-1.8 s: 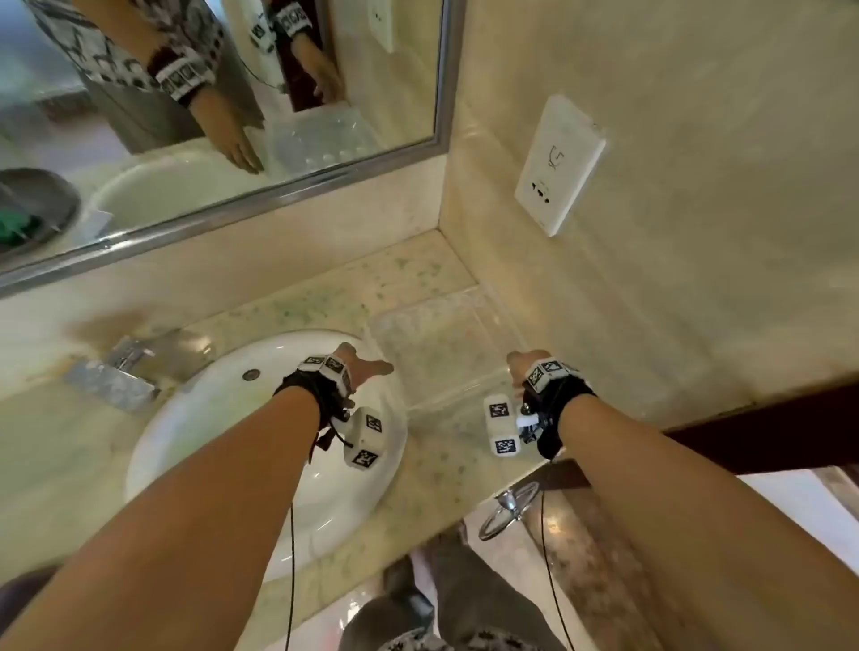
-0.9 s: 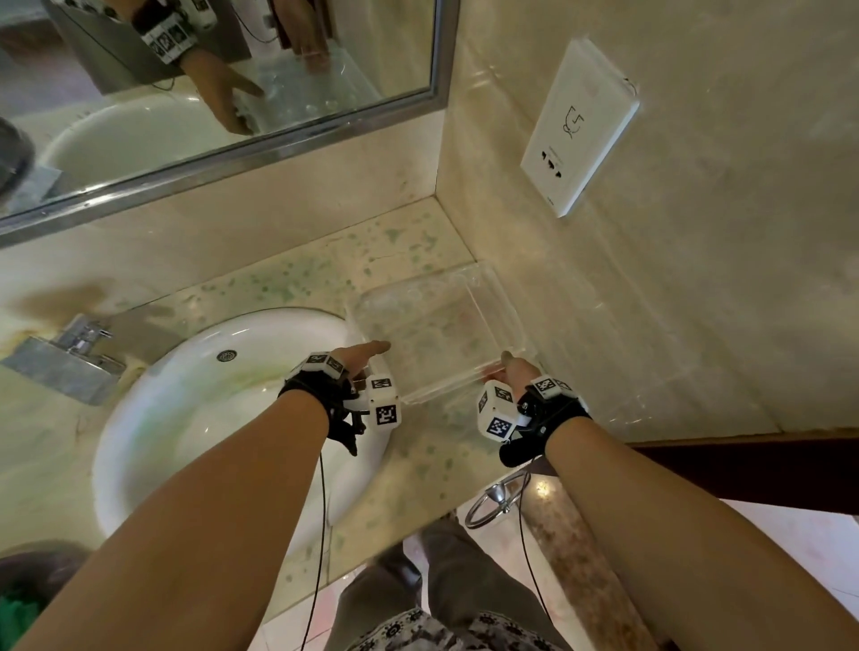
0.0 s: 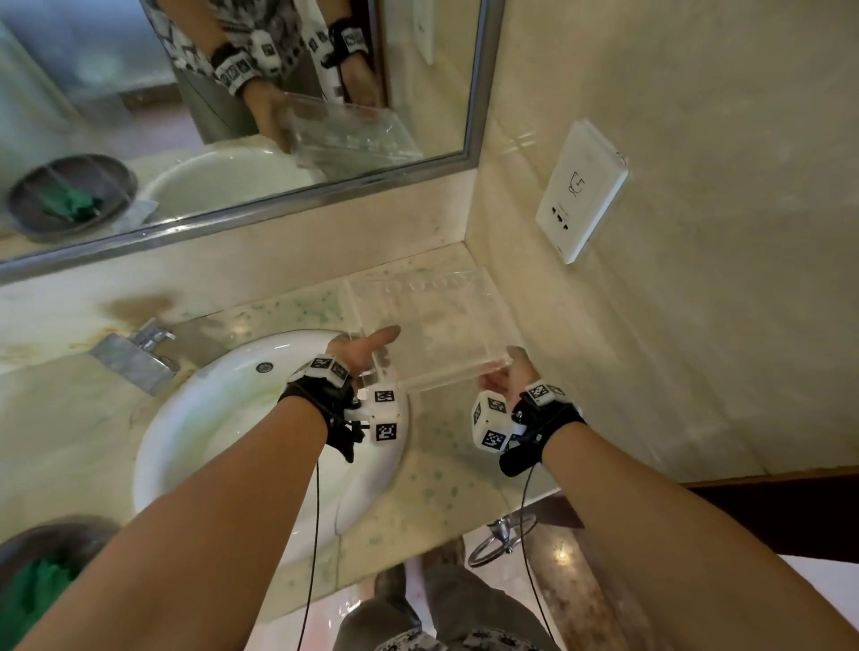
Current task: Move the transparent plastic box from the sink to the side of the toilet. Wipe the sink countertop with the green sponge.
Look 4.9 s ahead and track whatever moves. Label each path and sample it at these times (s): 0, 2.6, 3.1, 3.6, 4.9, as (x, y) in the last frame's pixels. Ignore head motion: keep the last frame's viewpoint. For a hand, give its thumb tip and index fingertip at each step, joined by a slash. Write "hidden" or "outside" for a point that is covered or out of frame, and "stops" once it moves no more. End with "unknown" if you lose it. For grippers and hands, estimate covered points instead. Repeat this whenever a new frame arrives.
transparent plastic box: (429, 326) outside outside (30, 423) (48, 423)
left hand: (401, 326)/(381, 345) outside outside outside outside

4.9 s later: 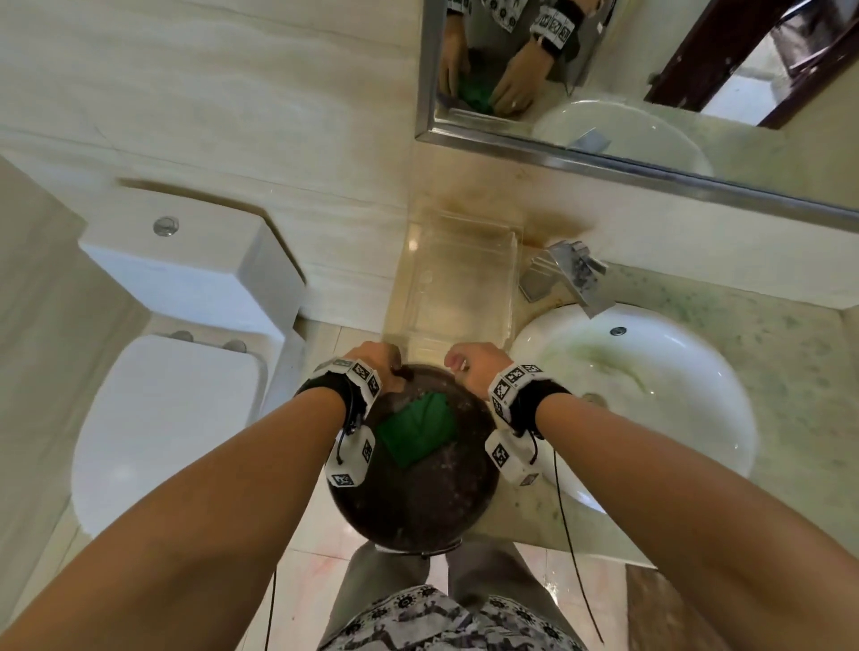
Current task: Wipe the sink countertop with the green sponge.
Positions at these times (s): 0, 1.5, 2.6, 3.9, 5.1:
green sponge: (417, 428) (551, 451) (541, 472) (515, 521) (530, 540)
left hand: (403, 382)/(395, 364) (521, 444)/(515, 437) (485, 508)/(460, 429) (475, 512)/(454, 435) (468, 494)/(454, 435)
right hand: (461, 372)/(450, 365) (561, 440)/(569, 409) (548, 483)/(539, 459) (531, 525)/(509, 515) (553, 542)/(518, 535)

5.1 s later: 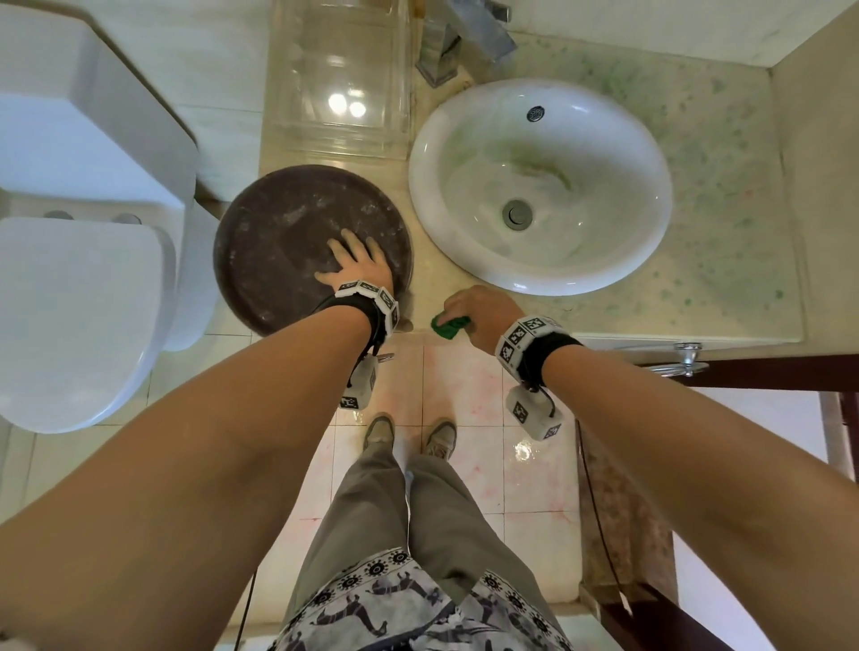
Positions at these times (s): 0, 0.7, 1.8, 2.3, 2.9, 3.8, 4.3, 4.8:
green sponge: (450, 326) (448, 282) (462, 304) (507, 316) (617, 299) (532, 303) (479, 305) (532, 306)
left hand: (386, 298)/(363, 240) (384, 298)/(365, 240) (386, 296)/(366, 239) (437, 305)/(433, 244) (459, 318)/(437, 249) (457, 315)/(431, 254) (456, 307)/(433, 252) (453, 303)/(433, 249)
right hand: (471, 322)/(438, 323) (472, 284)/(438, 279) (481, 308)/(457, 303) (520, 319)/(504, 306) (617, 309)/(617, 300) (531, 308)/(531, 303) (486, 318)/(475, 297) (536, 315)/(529, 301)

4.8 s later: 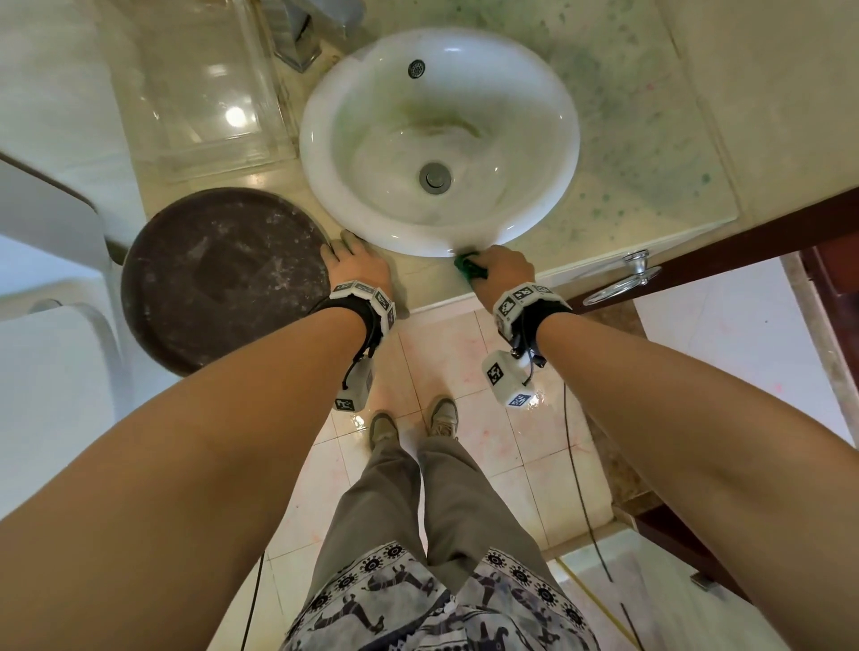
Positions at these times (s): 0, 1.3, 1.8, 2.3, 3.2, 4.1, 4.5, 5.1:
green sponge: (470, 266) (532, 266) (520, 262) (572, 177) (512, 243) (569, 210) (522, 249) (595, 216)
left hand: (393, 287)/(355, 240) (465, 282)/(442, 232) (497, 292)/(485, 220) (498, 294)/(482, 230) stops
right hand: (475, 274)/(466, 262) (543, 266)/(530, 246) (528, 271)/(513, 254) (577, 182)/(570, 176) (530, 252)/(514, 232) (588, 235)/(568, 207) (540, 263)/(527, 237) (608, 238)/(592, 211)

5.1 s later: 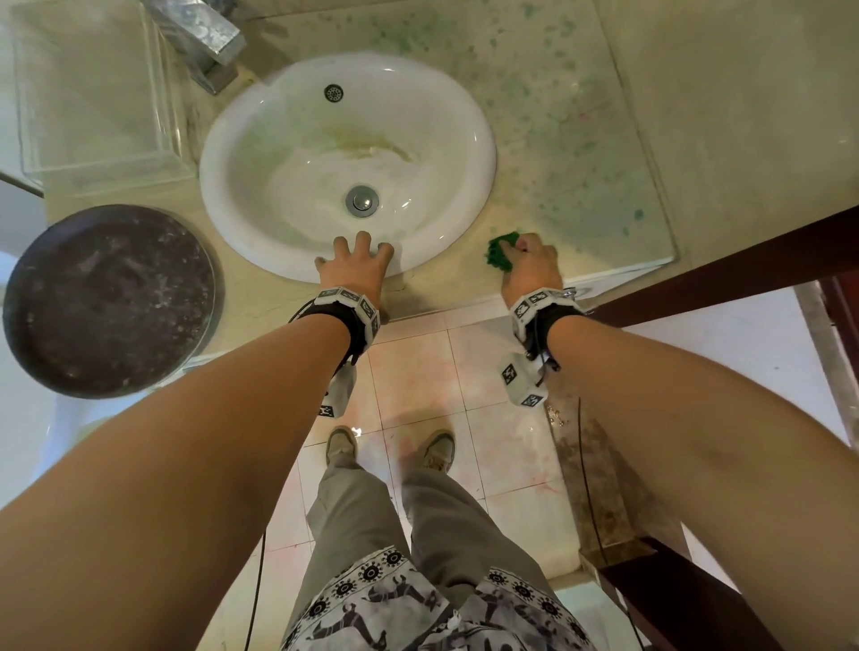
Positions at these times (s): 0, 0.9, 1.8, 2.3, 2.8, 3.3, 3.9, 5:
green sponge: (502, 251) (510, 277) (497, 202) (469, 262) (575, 239) (505, 269) (597, 246) (567, 222)
left hand: (384, 327)/(378, 257) (448, 316)/(441, 232) (454, 315)/(434, 223) (456, 314)/(434, 227) (454, 321)/(430, 230) (433, 295)/(428, 230) (433, 295)/(428, 229) (481, 241)/(456, 184)
right hand: (514, 275)/(502, 245) (519, 291)/(504, 267) (515, 212)/(493, 196) (472, 274)/(464, 253) (589, 262)/(574, 233) (508, 278)/(501, 268) (600, 267)/(597, 245) (580, 234)/(569, 210)

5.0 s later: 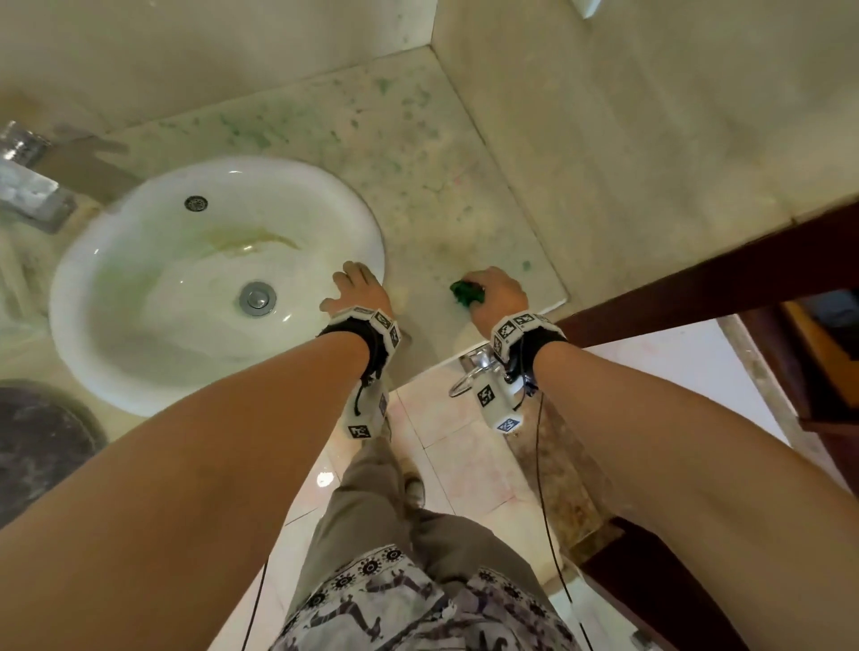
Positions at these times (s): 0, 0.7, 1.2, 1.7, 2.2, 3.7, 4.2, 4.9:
green sponge: (466, 291) (523, 265) (528, 274) (525, 239) (539, 274) (464, 302) (507, 245) (510, 253)
left hand: (390, 319)/(353, 268) (408, 325)/(355, 266) (424, 336)/(359, 266) (430, 342)/(361, 269) (408, 326)/(355, 273) (429, 338)/(371, 275) (434, 329)/(369, 265) (430, 345)/(350, 277)
right hand: (480, 302)/(465, 279) (531, 290)/(524, 262) (541, 294)/(535, 264) (525, 263)/(530, 233) (542, 292)/(548, 273) (475, 312)/(461, 297) (521, 260)/(502, 241) (507, 281)/(515, 248)

